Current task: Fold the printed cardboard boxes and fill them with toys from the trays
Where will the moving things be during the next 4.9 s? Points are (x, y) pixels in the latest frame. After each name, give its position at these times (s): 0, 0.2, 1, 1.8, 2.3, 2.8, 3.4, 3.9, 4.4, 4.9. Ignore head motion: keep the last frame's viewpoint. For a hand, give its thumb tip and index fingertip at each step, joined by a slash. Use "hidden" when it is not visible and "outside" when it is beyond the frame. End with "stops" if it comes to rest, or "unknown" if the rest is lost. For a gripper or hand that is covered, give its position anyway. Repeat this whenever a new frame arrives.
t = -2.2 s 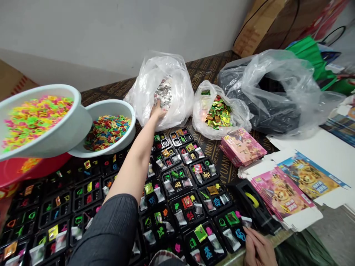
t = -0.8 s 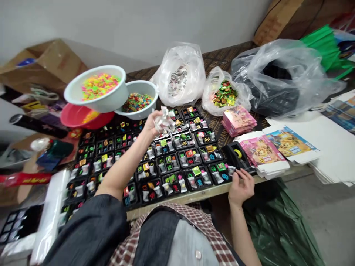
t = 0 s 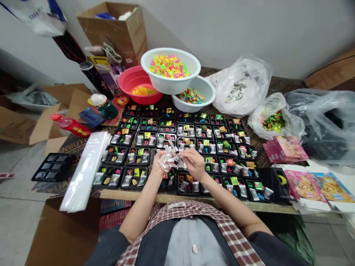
handful of small clear packets: (174, 141) (159, 146) (152, 143) (149, 141) (147, 143) (146, 142) (146, 143) (146, 143) (132, 141) (127, 141)
small clear packet: (180, 157) (179, 129) hidden hidden hidden hidden hidden hidden hidden hidden
right hand: (182, 154)/(177, 154) (178, 125)/(175, 127) (156, 136)/(156, 136) (151, 127)/(153, 125) (150, 118)/(153, 121) (141, 128)/(146, 131) (143, 121)/(142, 122) (128, 130)/(134, 133) (125, 120)/(130, 121) (132, 131)/(136, 133)

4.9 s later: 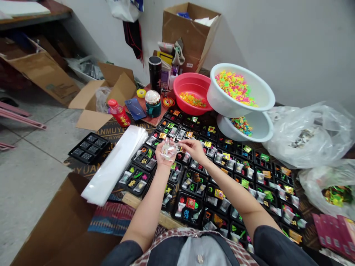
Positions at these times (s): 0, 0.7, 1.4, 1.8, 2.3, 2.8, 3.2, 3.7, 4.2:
handful of small clear packets: (169, 150) (168, 151) (165, 149) (168, 150) (171, 153) (172, 152) (170, 151) (177, 156) (179, 157)
left hand: (165, 140)/(167, 139) (166, 140)/(167, 141) (164, 140)/(164, 139) (166, 142)/(167, 140) (169, 142)/(171, 141) (170, 143)/(172, 140) (168, 141)/(171, 140) (177, 142)/(180, 144) (178, 141)/(183, 143)
right hand: (179, 144)/(178, 144) (163, 122)/(162, 120) (182, 133)/(181, 136) (172, 109)/(171, 111) (170, 141)/(169, 140) (182, 113)/(181, 113) (172, 130)/(171, 128) (175, 149)/(173, 148) (180, 147)/(180, 147)

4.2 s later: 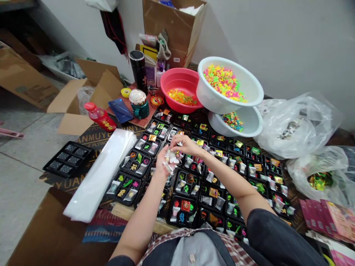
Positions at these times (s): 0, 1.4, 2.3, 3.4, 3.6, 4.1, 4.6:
left hand: (168, 143)/(173, 145) (172, 151)/(175, 139) (174, 152)/(179, 143) (171, 151)/(175, 141) (171, 151)/(176, 142) (168, 147)/(172, 143) (171, 146)/(174, 147)
right hand: (170, 151)/(171, 150) (176, 149)/(172, 147) (186, 120)/(189, 121) (179, 119)/(175, 118) (178, 118)/(174, 116) (173, 178)/(165, 154) (177, 153)/(175, 157)

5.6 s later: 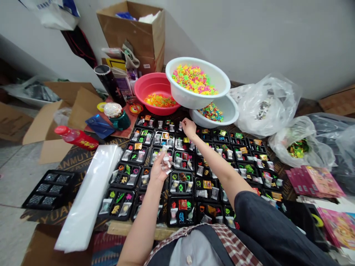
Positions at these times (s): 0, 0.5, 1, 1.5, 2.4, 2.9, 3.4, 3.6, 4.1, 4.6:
handful of small clear packets: (166, 160) (171, 160) (168, 163) (174, 164) (172, 163) (190, 160) (196, 167) (193, 168) (190, 162) (192, 164)
left hand: (167, 149)/(164, 154) (174, 153)/(169, 153) (171, 155)/(168, 150) (180, 155)/(174, 155) (174, 151)/(166, 154) (191, 151)/(188, 155) (200, 154)/(193, 155) (195, 154)/(192, 155) (190, 153)/(189, 151) (189, 152)/(189, 151)
right hand: (181, 121)/(181, 124) (171, 143)/(169, 145) (188, 126)/(189, 123) (176, 160)/(173, 157) (208, 139)/(202, 135) (202, 131)/(195, 131) (205, 147)/(198, 145) (217, 132)/(211, 130) (202, 140)/(202, 137) (202, 162)/(198, 162)

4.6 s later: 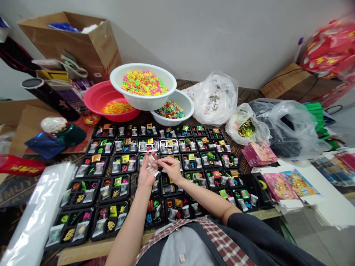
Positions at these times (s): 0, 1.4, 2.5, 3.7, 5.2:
left hand: (148, 154)/(147, 153) (156, 157)/(155, 155) (157, 155)/(159, 156) (161, 166)/(156, 156) (162, 155)/(167, 151)
right hand: (158, 161)/(157, 162) (190, 127)/(188, 123) (189, 133)/(189, 131) (211, 127)/(207, 125) (179, 154)/(175, 155)

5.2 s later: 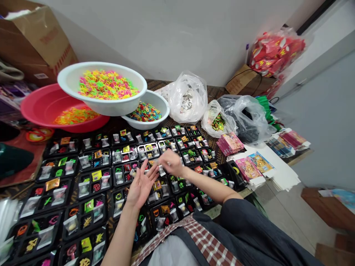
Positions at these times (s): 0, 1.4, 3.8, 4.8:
left hand: (140, 164)/(147, 157) (131, 167)/(138, 162) (176, 203)/(172, 184) unknown
right hand: (160, 159)/(155, 160) (185, 107)/(185, 109) (266, 172)/(266, 171) (251, 158)/(258, 156)

